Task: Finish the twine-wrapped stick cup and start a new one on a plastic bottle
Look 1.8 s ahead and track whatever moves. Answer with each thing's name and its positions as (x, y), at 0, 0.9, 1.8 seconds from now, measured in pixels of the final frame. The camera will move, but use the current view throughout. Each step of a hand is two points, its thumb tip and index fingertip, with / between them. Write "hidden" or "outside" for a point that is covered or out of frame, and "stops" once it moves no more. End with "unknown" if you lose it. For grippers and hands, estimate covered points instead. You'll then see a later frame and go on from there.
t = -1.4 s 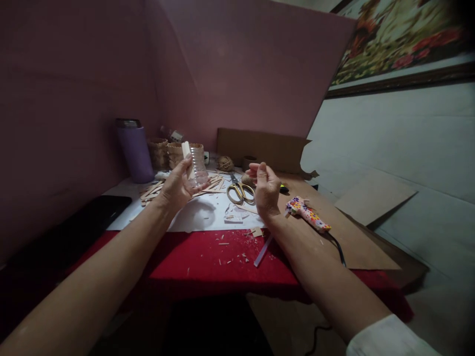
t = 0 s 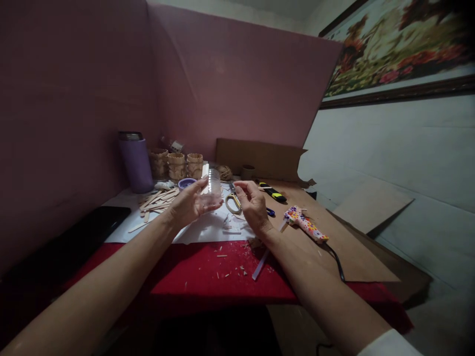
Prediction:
clear cut plastic bottle with a wooden stick attached: (212, 186) (225, 191) (229, 187)
left hand: (211, 178)/(213, 183) (209, 175)/(214, 189) (228, 192)/(217, 185)
right hand: (236, 186)/(233, 186) (238, 183)/(238, 197) (239, 183)/(238, 192)

